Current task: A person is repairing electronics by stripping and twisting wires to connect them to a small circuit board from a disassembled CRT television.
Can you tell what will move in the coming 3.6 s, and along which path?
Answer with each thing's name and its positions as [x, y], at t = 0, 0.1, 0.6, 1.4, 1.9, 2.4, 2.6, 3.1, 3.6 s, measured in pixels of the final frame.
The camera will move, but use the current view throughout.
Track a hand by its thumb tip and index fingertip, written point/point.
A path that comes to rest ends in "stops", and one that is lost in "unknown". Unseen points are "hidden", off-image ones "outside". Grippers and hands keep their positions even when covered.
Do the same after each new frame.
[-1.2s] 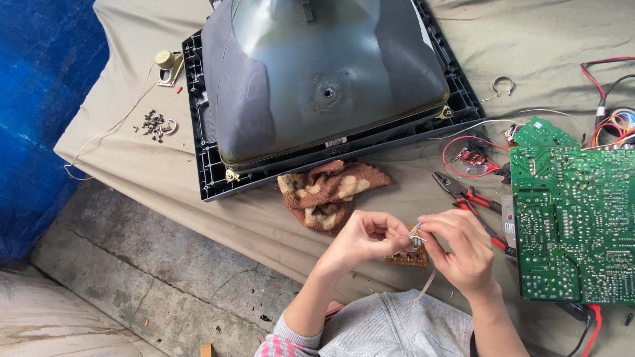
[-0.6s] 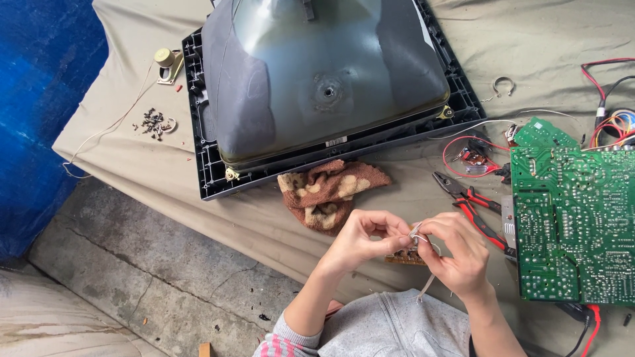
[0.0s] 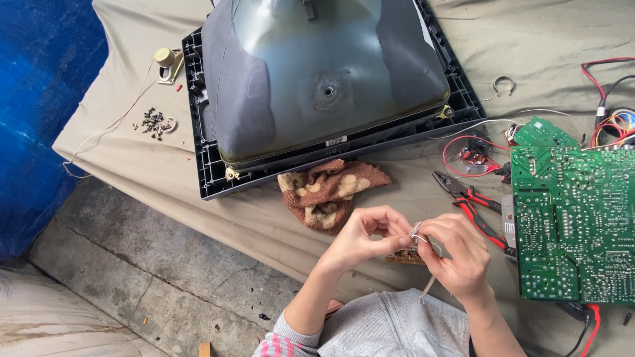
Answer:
left hand: [410, 243]/[410, 235] [409, 242]/[412, 228] [408, 241]/[420, 224] [408, 245]/[416, 229] [407, 245]/[414, 231] [409, 247]/[414, 234] [410, 247]/[415, 234] [409, 236]/[415, 225] [409, 238]/[415, 224]
right hand: [420, 236]/[422, 232] [422, 235]/[422, 233] [423, 231]/[424, 230] [419, 235]/[418, 232] [418, 236]/[419, 234] [418, 238]/[418, 238] [419, 239]/[420, 241] [422, 230]/[428, 218] [424, 227]/[424, 221]

